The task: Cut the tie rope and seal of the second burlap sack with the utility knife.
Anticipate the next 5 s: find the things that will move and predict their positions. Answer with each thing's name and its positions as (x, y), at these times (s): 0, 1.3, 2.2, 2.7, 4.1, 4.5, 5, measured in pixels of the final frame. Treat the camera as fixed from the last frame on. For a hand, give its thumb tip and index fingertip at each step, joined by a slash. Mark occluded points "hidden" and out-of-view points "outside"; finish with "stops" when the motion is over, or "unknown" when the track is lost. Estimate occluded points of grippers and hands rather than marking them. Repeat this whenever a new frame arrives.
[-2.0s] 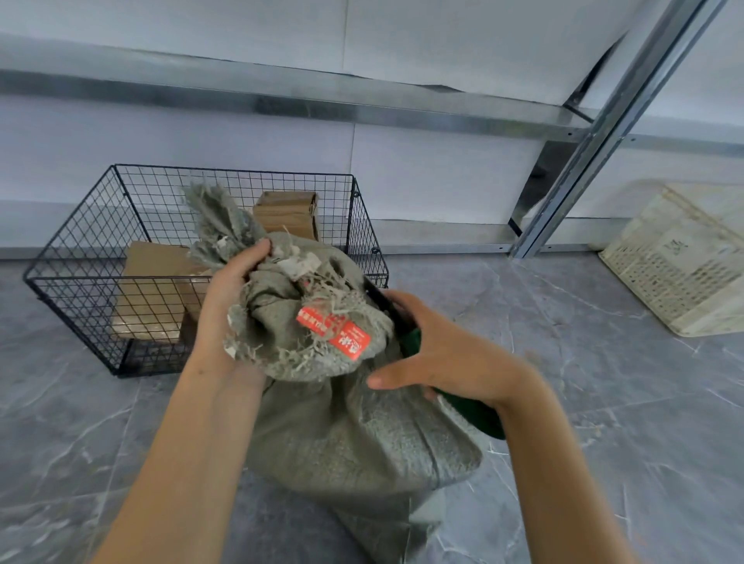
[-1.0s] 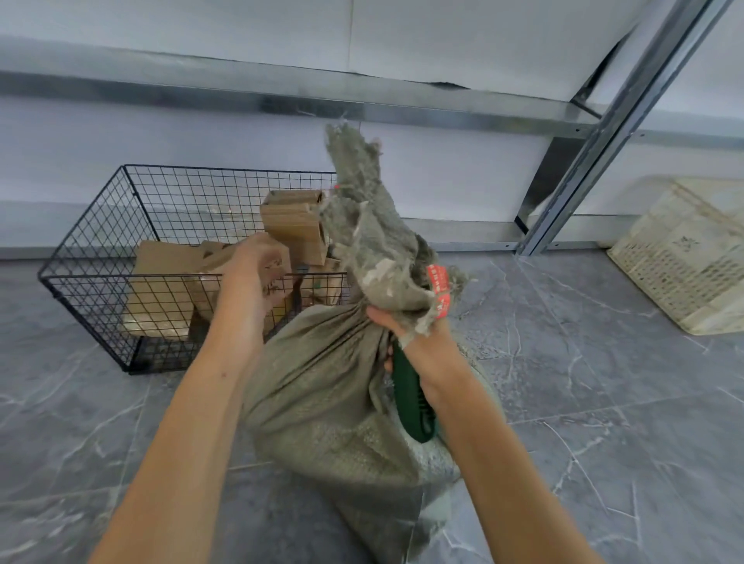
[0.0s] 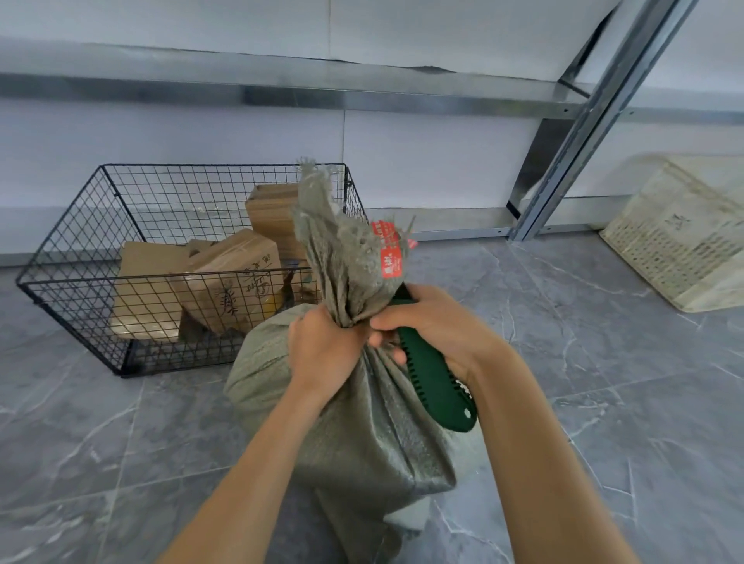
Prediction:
gray-green burlap sack: (355, 390) (369, 396) (413, 430) (415, 445) (346, 431) (325, 431) (310, 410)
green utility knife: (430, 366) (506, 395) hidden hidden hidden (442, 490) (442, 490)
left hand: (369, 316)/(365, 328) (364, 323)/(349, 322) (425, 354)/(396, 363) (422, 370)/(393, 376) (338, 298)/(320, 314) (302, 308)/(299, 290) (306, 288)/(301, 284)
right hand: (370, 323)/(364, 316) (488, 368)/(491, 358) unknown

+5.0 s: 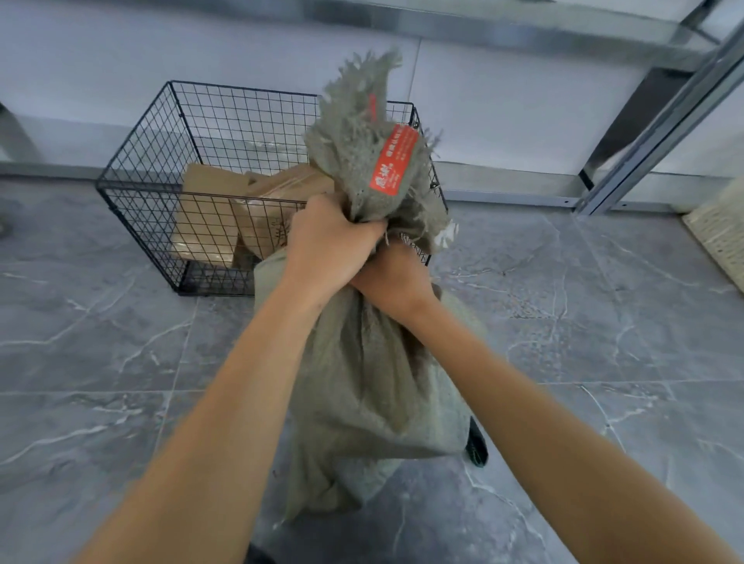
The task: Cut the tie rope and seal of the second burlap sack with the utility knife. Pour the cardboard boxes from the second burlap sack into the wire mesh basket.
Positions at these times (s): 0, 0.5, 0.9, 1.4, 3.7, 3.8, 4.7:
gray-green burlap sack: (366, 343) (370, 328) (373, 263) hidden hidden hidden hidden
left hand: (380, 216)/(373, 213) (370, 235)/(382, 205) (322, 200)/(339, 180) unknown
right hand: (334, 257)/(355, 250) (366, 231)/(370, 228) (378, 136)/(380, 173) unknown

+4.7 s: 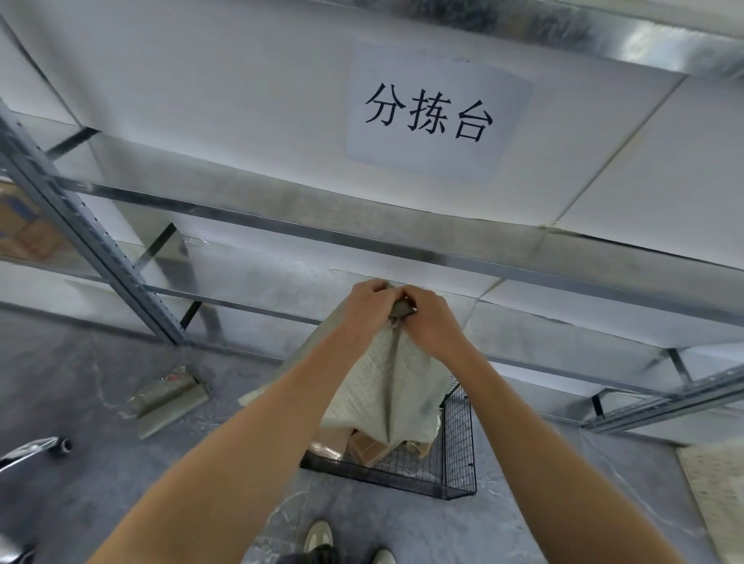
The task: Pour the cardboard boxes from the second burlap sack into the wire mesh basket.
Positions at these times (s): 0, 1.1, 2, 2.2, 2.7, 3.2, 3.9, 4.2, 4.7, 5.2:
gray-green burlap sack: (378, 378) (384, 360) (433, 318) (430, 314) (444, 312) (466, 303) (471, 346) (470, 358) (479, 336) (504, 324)
left hand: (397, 293)/(401, 302) (281, 409)/(278, 400) (336, 209)/(337, 215) (335, 204)/(336, 209) (336, 201)/(332, 203) (343, 176)/(337, 187) (513, 200)/(509, 207) (526, 185)/(533, 187) (401, 182)/(396, 143) (452, 193)/(466, 194)
right hand: (410, 311)/(390, 295) (451, 285)/(435, 283) (595, 267)/(613, 230) (605, 260)/(597, 241) (658, 243)/(636, 247) (717, 222)/(688, 234) (556, 192)/(566, 223) (531, 207)/(545, 219) (582, 200)/(579, 181) (636, 186)/(611, 181)

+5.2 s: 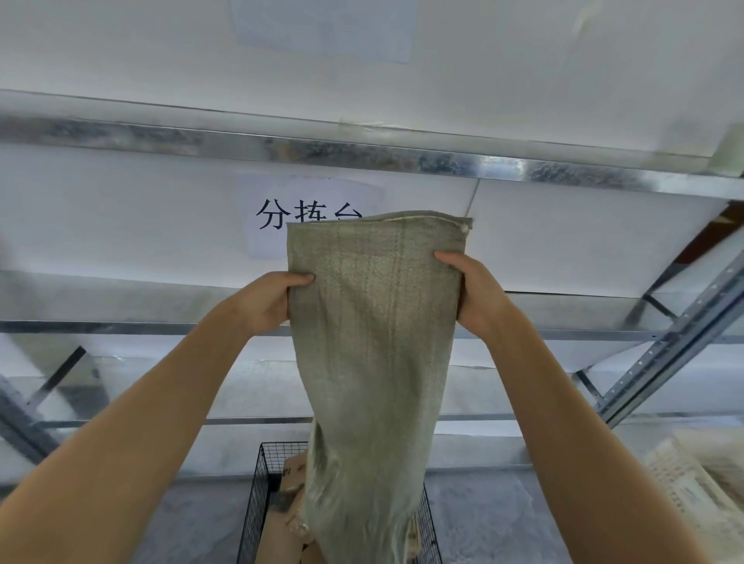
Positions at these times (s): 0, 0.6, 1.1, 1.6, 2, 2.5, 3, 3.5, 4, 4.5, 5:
gray-green burlap sack: (374, 378) (363, 384) (346, 382) (344, 366) (333, 402) (334, 418) (341, 348) (328, 399) (324, 383) (314, 360) (325, 386)
left hand: (315, 279)/(327, 277) (293, 265)/(281, 257) (296, 299)/(298, 283) (275, 279)/(277, 280) (255, 272)/(255, 262) (284, 332)/(278, 306) (266, 285)/(269, 276) (260, 282)/(274, 266) (260, 297)/(259, 300) (236, 251)/(244, 244) (267, 309)/(245, 313)
right hand: (432, 256)/(419, 254) (422, 271)/(432, 256) (409, 301)/(403, 268) (408, 278)/(410, 279) (412, 291)/(395, 287) (391, 328)/(387, 289) (406, 281)/(407, 278) (396, 298)/(387, 272) (406, 293)/(410, 299) (418, 262)/(397, 258) (403, 300)/(399, 307)

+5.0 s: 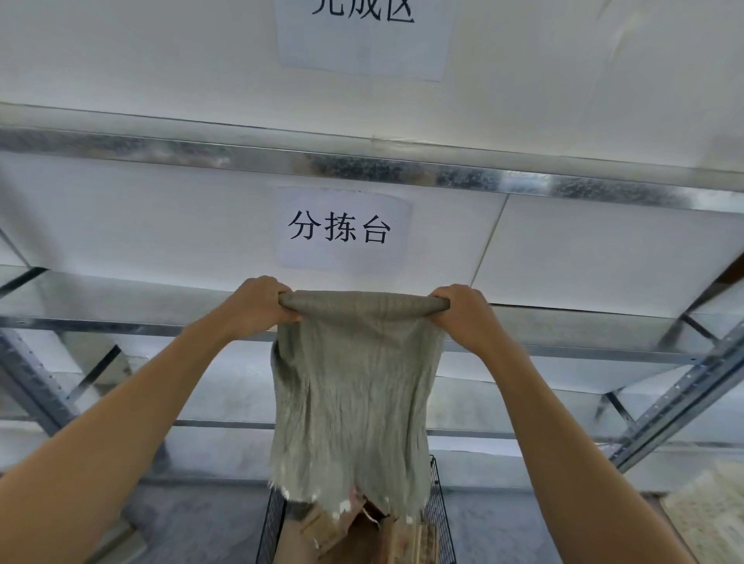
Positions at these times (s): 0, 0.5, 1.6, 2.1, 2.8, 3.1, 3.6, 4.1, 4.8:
gray-green burlap sack: (355, 395) (342, 369) (335, 372) (339, 355) (336, 346) (337, 335) (324, 350) (326, 324) (303, 314)
left hand: (301, 318)/(280, 321) (279, 266)/(273, 258) (271, 270)/(263, 262) (301, 326)/(300, 288) (259, 285)/(254, 284) (254, 279)/(240, 262) (296, 344)/(272, 299) (267, 324)/(252, 315) (198, 310)/(216, 300)
right hand: (433, 313)/(429, 320) (445, 288)/(445, 268) (442, 287)/(442, 263) (406, 330)/(414, 284) (430, 309)/(421, 311) (438, 308)/(416, 285) (378, 349)/(402, 295) (412, 316)/(417, 315) (400, 302)/(377, 278)

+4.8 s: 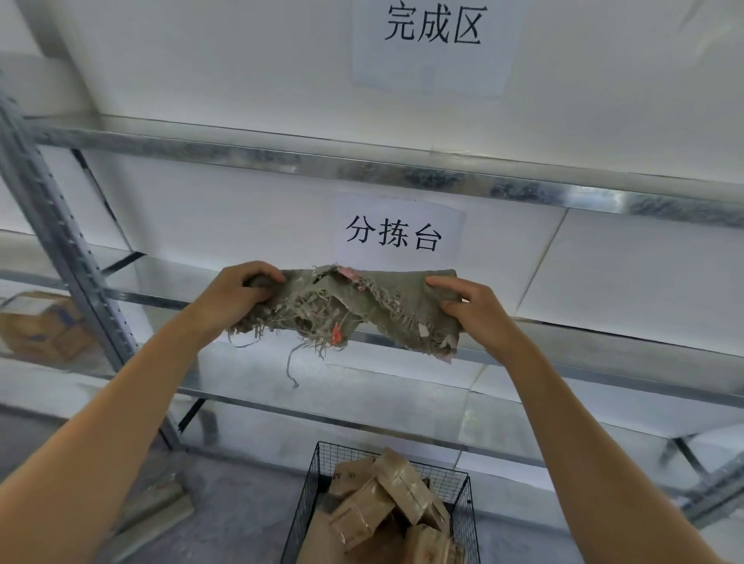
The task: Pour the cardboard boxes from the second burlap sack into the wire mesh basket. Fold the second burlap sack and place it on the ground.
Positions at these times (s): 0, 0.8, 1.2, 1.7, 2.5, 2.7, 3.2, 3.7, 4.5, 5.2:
gray-green burlap sack: (355, 305) (210, 370) (81, 369) outside (61, 381) (81, 409) (124, 471) (143, 496) (126, 485) (126, 485)
left hand: (267, 292)/(283, 284) (111, 395)/(118, 367) outside outside outside (17, 440)/(25, 430) (73, 499)/(79, 491) (101, 521)/(103, 513) (86, 471)/(86, 479) (34, 387)/(31, 397)
right hand: (445, 303)/(425, 279) (286, 344)/(271, 322) (178, 338)/(159, 320) (95, 321)/(79, 308) (126, 359)/(113, 354) (138, 385)/(130, 380) (172, 443)/(165, 441) (184, 468)/(179, 467) (142, 439)/(142, 438) (87, 368)/(89, 370)

